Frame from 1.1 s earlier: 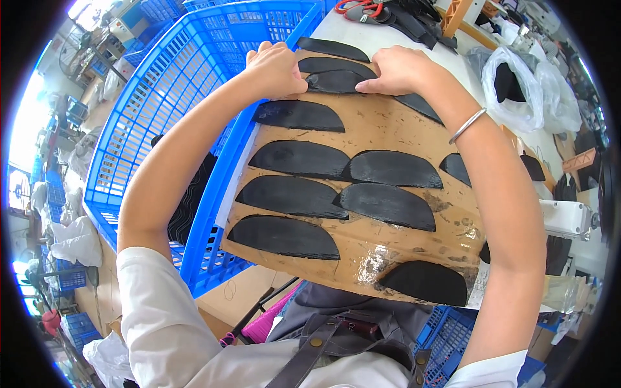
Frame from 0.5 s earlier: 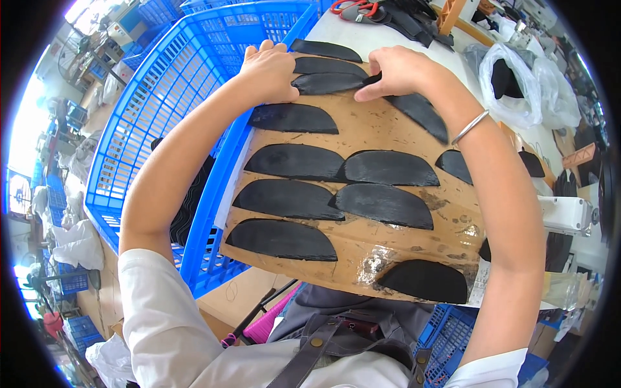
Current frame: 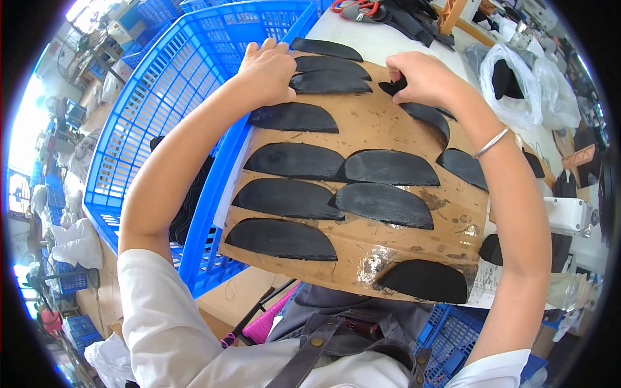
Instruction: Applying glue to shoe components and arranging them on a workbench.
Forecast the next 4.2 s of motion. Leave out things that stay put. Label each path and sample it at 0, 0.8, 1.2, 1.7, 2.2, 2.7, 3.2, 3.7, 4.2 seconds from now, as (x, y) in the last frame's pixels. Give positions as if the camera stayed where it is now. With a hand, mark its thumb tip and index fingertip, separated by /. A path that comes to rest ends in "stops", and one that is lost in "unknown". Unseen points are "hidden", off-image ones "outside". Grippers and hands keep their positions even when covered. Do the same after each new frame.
small black fabric scrap: (392, 86) (387, 84) hidden hidden hidden (372, 94) (373, 88) (384, 100) (386, 91)
left hand: (283, 90)/(277, 81) (274, 89)/(282, 79) (270, 92)/(287, 79) (249, 62)/(255, 49) (357, 77)/(358, 68) outside unknown
right hand: (399, 100)/(396, 77) (374, 90)/(386, 80) (367, 84)/(383, 78) (369, 87)/(385, 78) (383, 80)/(380, 78) (379, 99)/(381, 86) (379, 91)/(380, 81) (393, 89)/(385, 90) (396, 96)/(382, 86)

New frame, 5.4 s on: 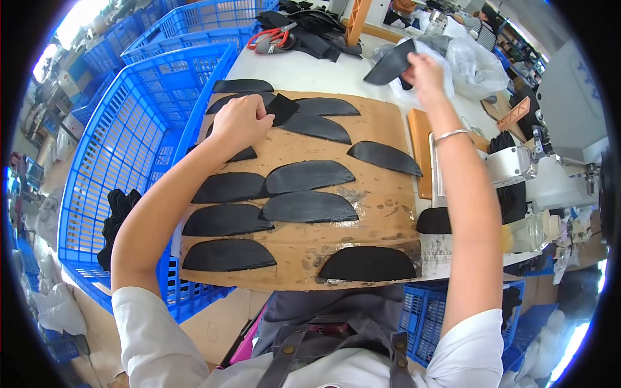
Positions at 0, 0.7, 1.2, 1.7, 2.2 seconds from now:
black curved glued shoe piece: (390, 64) (441, 109) (411, 127) (390, 130) (387, 125)
right hand: (406, 52)/(404, 54) (449, 102)/(444, 95) (407, 115)/(410, 110) (374, 120)/(381, 112) (374, 114)/(379, 110)

